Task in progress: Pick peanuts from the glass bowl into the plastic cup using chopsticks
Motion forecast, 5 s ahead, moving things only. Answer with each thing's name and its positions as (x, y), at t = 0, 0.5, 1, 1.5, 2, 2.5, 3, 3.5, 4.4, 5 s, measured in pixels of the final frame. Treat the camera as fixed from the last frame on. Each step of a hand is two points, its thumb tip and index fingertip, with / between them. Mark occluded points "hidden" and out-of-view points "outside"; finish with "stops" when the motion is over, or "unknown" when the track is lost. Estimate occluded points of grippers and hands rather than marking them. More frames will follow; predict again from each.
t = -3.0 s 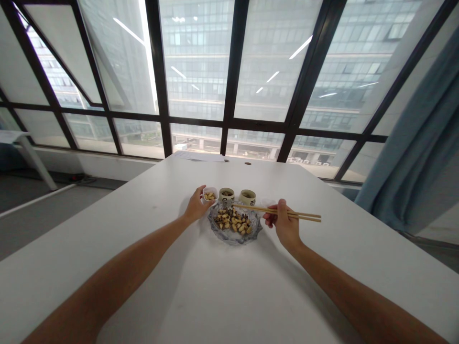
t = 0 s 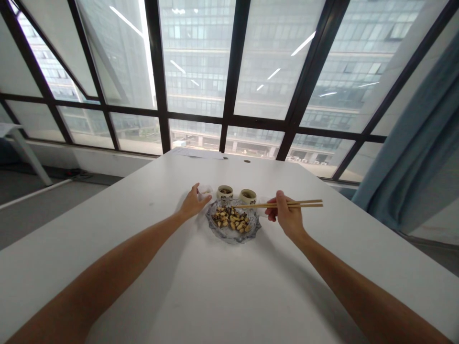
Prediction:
pair of wooden chopsticks: (280, 204) (270, 215) (273, 227) (275, 218) (292, 208) (287, 206) (280, 209) (290, 205) (275, 208) (275, 208)
left hand: (210, 196)/(200, 183) (209, 199)/(202, 184) (210, 200)/(205, 185) (208, 198)/(199, 182) (252, 201)/(245, 184) (252, 204)/(248, 183) (251, 201)/(247, 186) (218, 188)/(216, 180) (208, 194)/(201, 185) (208, 195)/(201, 185)
right hand: (278, 191)/(269, 204) (278, 201)/(267, 213) (266, 215)/(258, 222) (277, 206)/(265, 213) (292, 196)/(280, 203) (283, 197)/(275, 203) (270, 200)/(267, 209) (280, 189)/(274, 209) (260, 199)/(263, 214) (260, 200)/(261, 213)

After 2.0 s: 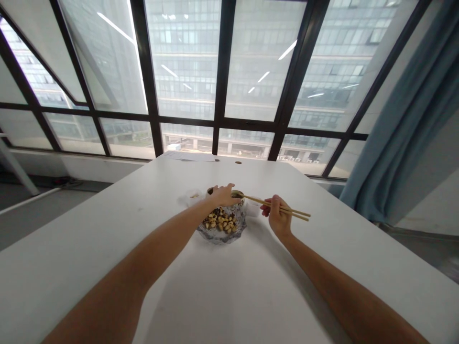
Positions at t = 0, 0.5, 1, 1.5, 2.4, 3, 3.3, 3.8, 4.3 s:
pair of wooden chopsticks: (275, 206) (272, 205) (265, 208) (271, 204) (258, 207) (258, 207) (265, 204) (254, 211) (255, 213)
left hand: (240, 201)/(234, 186) (240, 204)/(237, 185) (240, 202)/(236, 187) (207, 190)/(205, 183) (197, 197)/(190, 188) stops
right hand: (275, 195)/(265, 203) (267, 196)/(262, 203) (255, 200)/(254, 209) (260, 189)/(258, 208) (243, 200)/(248, 214) (244, 200)/(246, 213) (254, 192)/(250, 205) (258, 197)/(252, 210) (260, 199)/(252, 211)

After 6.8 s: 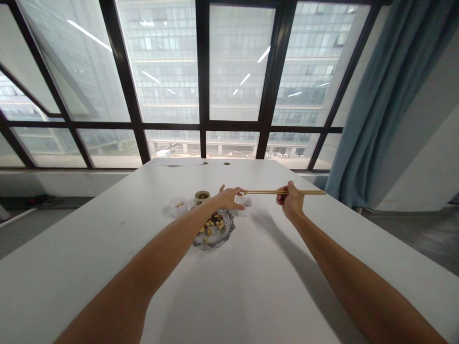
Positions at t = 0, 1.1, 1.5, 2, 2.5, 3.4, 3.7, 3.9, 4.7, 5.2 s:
pair of wooden chopsticks: (283, 192) (241, 213) (248, 204) (242, 214) (247, 211) (238, 233) (238, 233) (239, 229) (265, 204) (261, 207)
left hand: (244, 210)/(245, 192) (194, 194)/(192, 188) (185, 200)/(178, 191) (187, 201)/(179, 192) (187, 201)/(180, 192) (190, 207)/(179, 194) (189, 209)/(180, 195) (187, 210)/(180, 195) (222, 200)/(219, 186) (227, 205)/(227, 184)
right hand: (291, 178)/(283, 190) (229, 201)/(234, 217) (238, 194)/(237, 206) (228, 210)/(234, 219) (232, 207)/(236, 217) (230, 229)/(227, 232) (230, 230)/(226, 234) (233, 222)/(229, 229) (261, 193)/(254, 200) (254, 198)/(249, 203)

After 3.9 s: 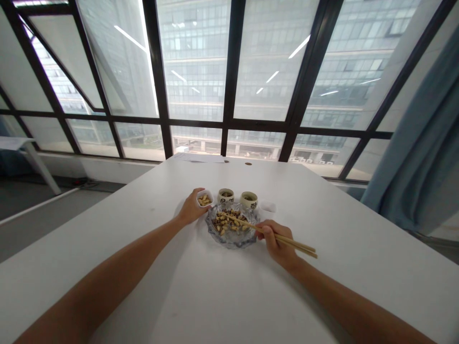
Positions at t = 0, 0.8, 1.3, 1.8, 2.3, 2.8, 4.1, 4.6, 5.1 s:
pair of wooden chopsticks: (268, 234) (297, 211) (292, 214) (297, 210) (270, 217) (271, 219) (267, 239) (268, 239) (281, 218)
left hand: (210, 206)/(204, 190) (246, 201)/(243, 186) (250, 207)/(252, 185) (250, 206)/(250, 188) (218, 195)/(218, 188) (209, 198)/(204, 190) (210, 207)/(203, 189) stops
right hand: (263, 225)/(255, 232) (294, 198)/(283, 204) (285, 203)/(278, 207) (293, 196)/(281, 205) (259, 210)/(259, 222) (259, 210)/(258, 222) (257, 228)/(252, 235) (257, 228)/(251, 235) (277, 206)/(267, 214)

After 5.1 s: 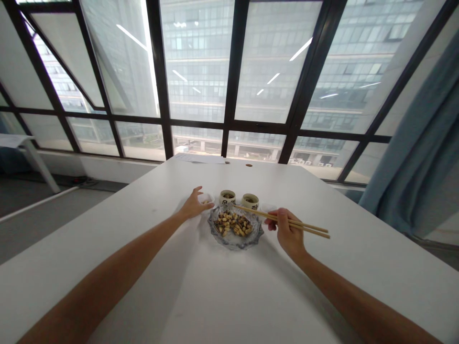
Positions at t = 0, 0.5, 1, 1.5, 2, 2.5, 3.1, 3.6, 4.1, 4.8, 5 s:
pair of wooden chopsticks: (283, 220) (294, 215) (287, 213) (298, 210) (277, 208) (273, 210) (279, 213) (277, 226) (273, 243) (281, 231) (292, 217)
left hand: (212, 204)/(202, 188) (251, 205)/(251, 189) (251, 207)/(252, 187) (244, 198)/(243, 185) (209, 198)/(206, 192) (209, 200)/(203, 191) (212, 203)/(201, 191) (212, 208)/(204, 196) (212, 208)/(205, 195) (210, 204)/(200, 191) (224, 197)/(217, 185)
right hand: (279, 208)/(268, 215) (288, 205)/(281, 211) (279, 205)/(274, 213) (284, 195)/(280, 215) (263, 197)/(259, 211) (262, 199)/(262, 214) (282, 198)/(272, 211) (279, 214)/(269, 222) (260, 243)/(257, 239) (274, 219)/(267, 224) (289, 205)/(278, 210)

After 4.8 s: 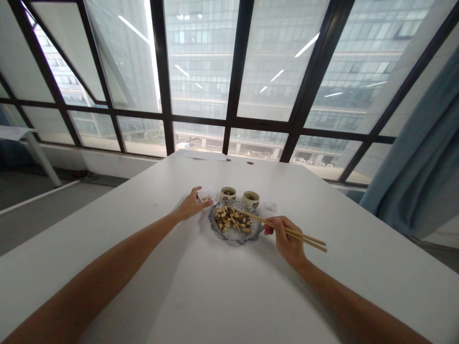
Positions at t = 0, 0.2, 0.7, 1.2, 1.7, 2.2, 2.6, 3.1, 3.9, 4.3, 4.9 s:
pair of wooden chopsticks: (281, 228) (292, 214) (297, 209) (291, 207) (273, 207) (268, 213) (261, 216) (265, 214) (275, 213) (282, 221) (279, 235)
left hand: (211, 200)/(201, 187) (224, 193)/(218, 181) (253, 202)/(251, 184) (251, 202)/(250, 186) (206, 188)/(205, 184) (208, 192)/(205, 189) (208, 192)/(206, 190) (208, 192)/(206, 190) (208, 192)/(206, 190) (209, 195)/(203, 189) (212, 200)/(208, 193)
right hand: (274, 216)/(267, 221) (290, 203)/(279, 207) (294, 199)/(285, 204) (286, 199)/(280, 203) (261, 198)/(260, 213) (252, 206)/(253, 215) (246, 211)/(248, 218) (252, 207)/(254, 218) (272, 201)/(267, 210) (279, 207)/(272, 216) (264, 224)/(261, 231)

